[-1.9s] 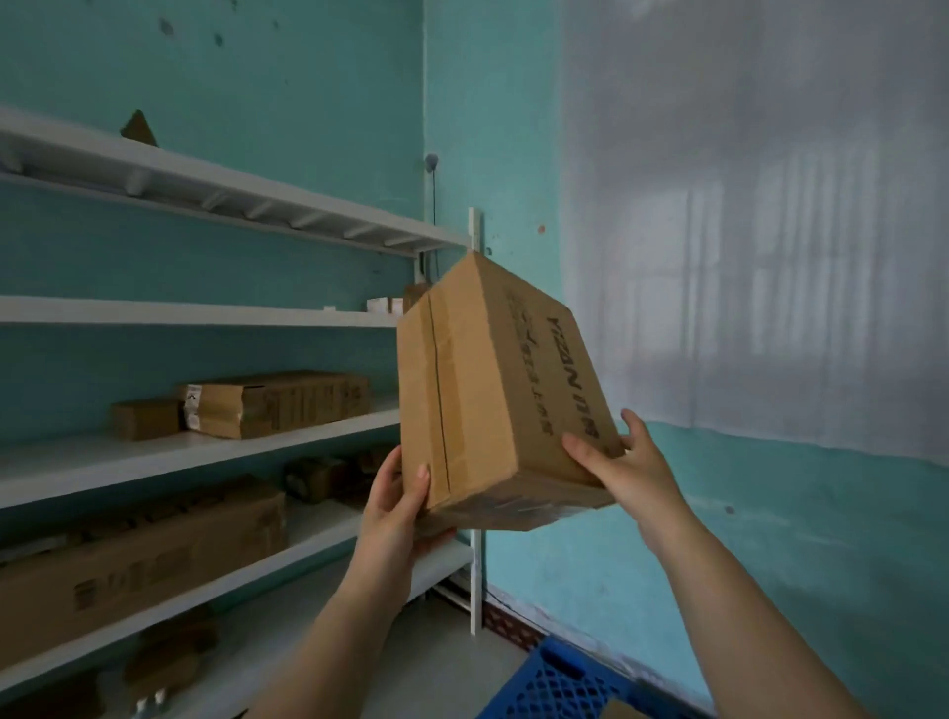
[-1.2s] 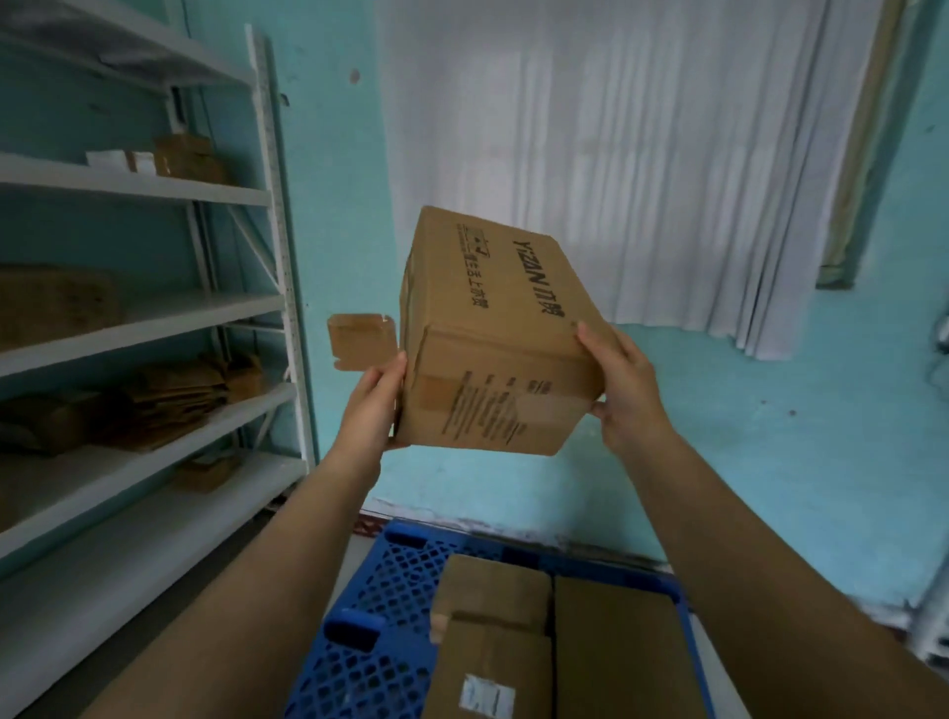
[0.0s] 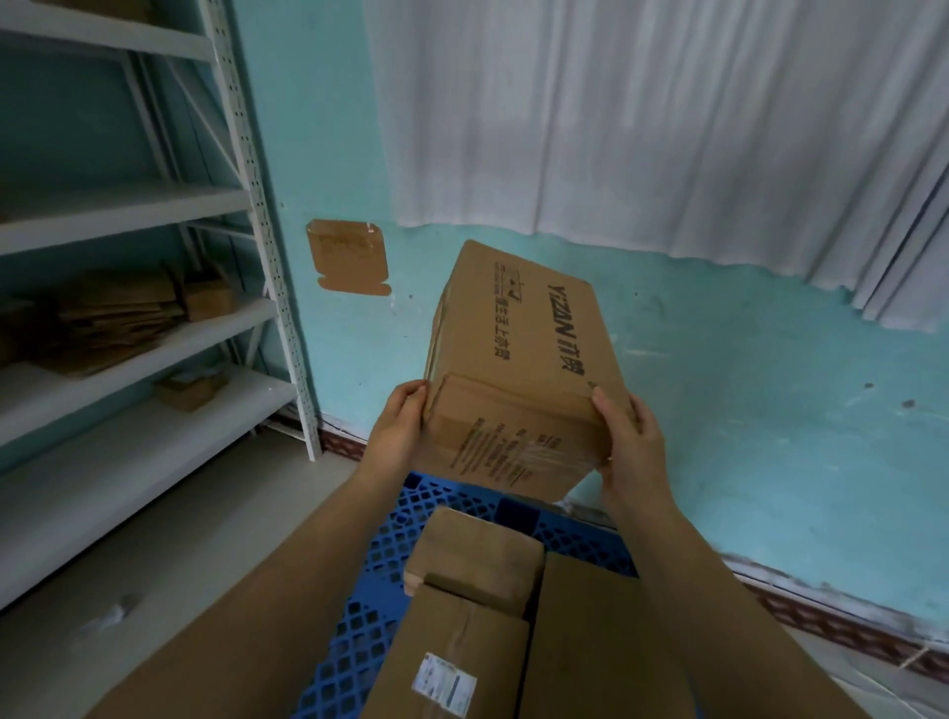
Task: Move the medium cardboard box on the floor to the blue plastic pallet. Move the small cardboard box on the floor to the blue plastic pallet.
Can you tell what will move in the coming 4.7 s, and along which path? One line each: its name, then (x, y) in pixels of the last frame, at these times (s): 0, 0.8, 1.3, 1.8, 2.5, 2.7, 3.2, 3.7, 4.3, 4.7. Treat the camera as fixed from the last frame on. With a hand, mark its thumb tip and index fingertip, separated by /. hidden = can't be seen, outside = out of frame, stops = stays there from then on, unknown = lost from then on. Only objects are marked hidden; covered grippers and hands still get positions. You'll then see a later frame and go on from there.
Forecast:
medium YiZAN cardboard box: (519, 371) (505, 448) (482, 521) (492, 538) (497, 553) stops
left hand: (420, 381)/(435, 382) (473, 444)/(472, 447) (506, 565)/(494, 554) (461, 546)/(454, 527) (457, 570)/(438, 555) (452, 538)/(433, 517) (318, 475)/(290, 453) outside unknown
right hand: (593, 391)/(604, 382) (536, 441)/(548, 435) (530, 517)/(532, 505) (481, 575)/(493, 541) (503, 585)/(512, 551) (488, 554)/(510, 517) (398, 452)/(424, 407) (63, 557)/(120, 448) unknown

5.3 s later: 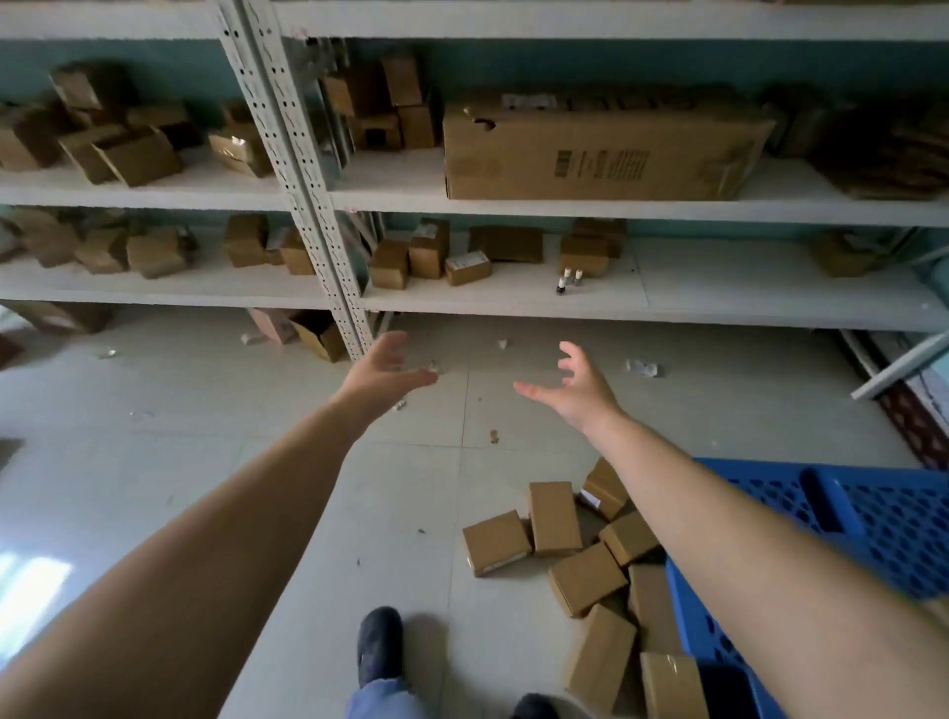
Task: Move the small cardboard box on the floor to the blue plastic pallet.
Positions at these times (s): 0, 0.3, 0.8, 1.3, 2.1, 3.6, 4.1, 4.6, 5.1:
small cardboard box with shipping label: (497, 543) (497, 543) (497, 543) (498, 543) (677, 197) hidden hidden hidden hidden
left hand: (438, 372)/(412, 333) (479, 387)/(469, 359) (481, 478)/(477, 459) (489, 541)/(484, 528) (638, 224)/(627, 209) outside unknown
right hand: (511, 380)/(557, 340) (532, 399)/(581, 379) (510, 497)/(539, 499) (490, 551)/(501, 553) (673, 236)/(717, 223) unknown

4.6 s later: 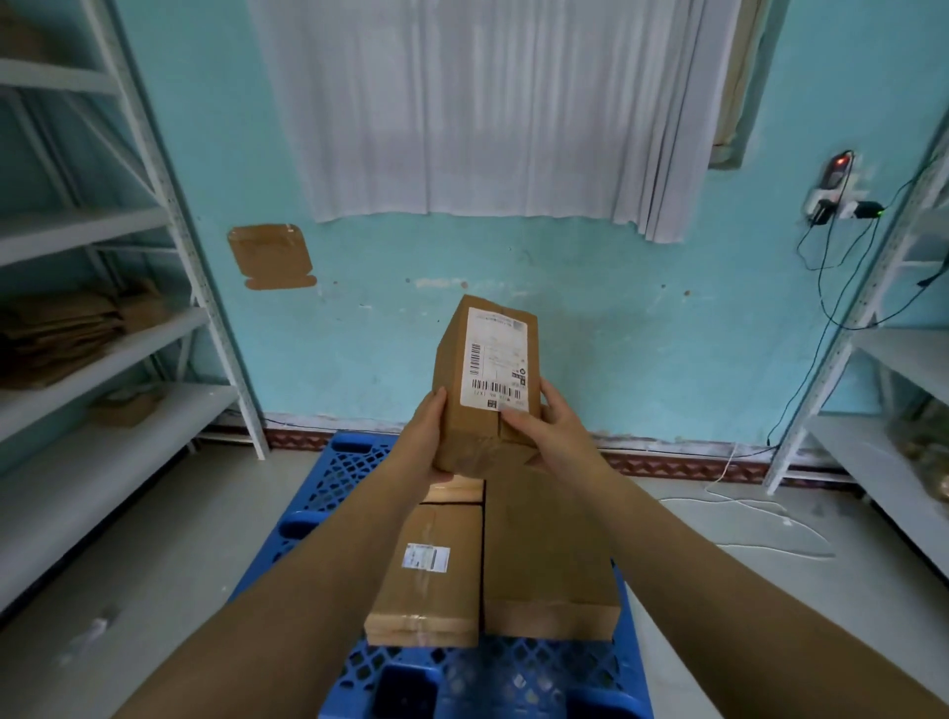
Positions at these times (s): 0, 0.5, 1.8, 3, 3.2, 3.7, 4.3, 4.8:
small cardboard box with shipping label: (486, 385) (472, 357) (505, 437) (485, 439) stops
left hand: (442, 385)/(458, 398) (447, 357)/(456, 381) (503, 460)/(501, 445) (273, 402)/(231, 395) (144, 487)/(76, 482) outside outside outside
right hand: (500, 408)/(517, 375) (480, 374)/(494, 353) (506, 456)/(517, 440) (341, 362)/(353, 333) (248, 421)/(264, 378) (52, 622)/(77, 536) (49, 681)/(75, 615) outside

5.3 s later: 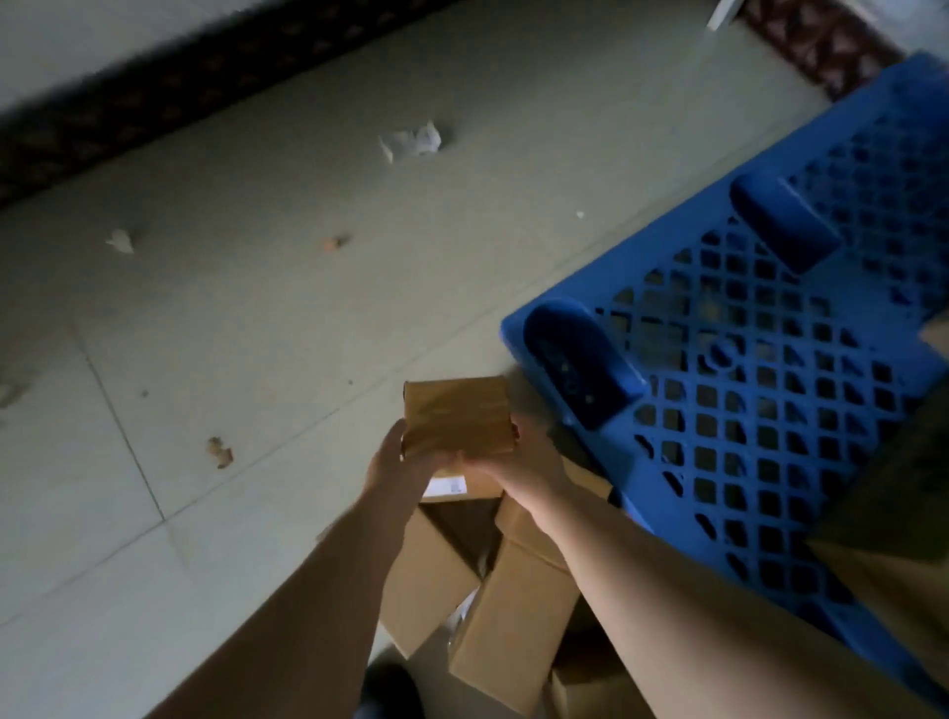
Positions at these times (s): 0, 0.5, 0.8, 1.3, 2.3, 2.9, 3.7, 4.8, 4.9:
small taped cardboard box: (458, 430) hidden hidden hidden hidden outside outside stops

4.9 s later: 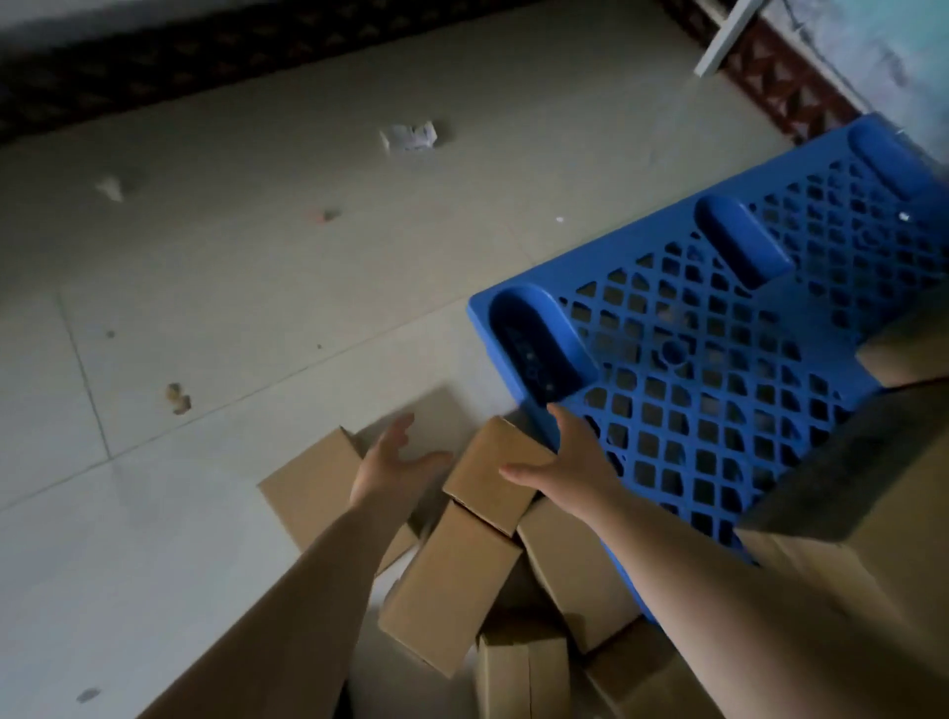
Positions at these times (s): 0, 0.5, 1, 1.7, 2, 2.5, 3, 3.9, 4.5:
small cardboard box with shipping label: (498, 473) (494, 485) (878, 62) outside outside outside outside stops
left hand: (448, 454)/(414, 414) (477, 485)/(456, 461) (757, 84)/(741, 56) unknown
right hand: (495, 462)/(550, 395) (477, 479)/(526, 445) (840, 77)/outside unknown

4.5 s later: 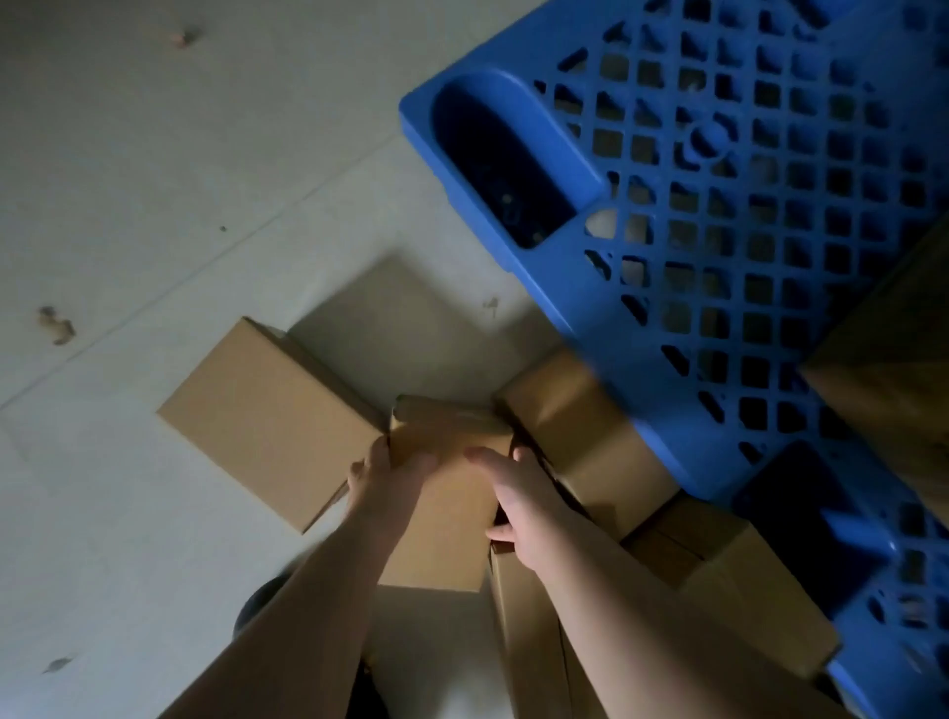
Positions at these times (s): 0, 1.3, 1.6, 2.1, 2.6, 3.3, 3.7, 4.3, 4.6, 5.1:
small taped cardboard box: (442, 497) hidden hidden hidden hidden hidden outside outside outside outside

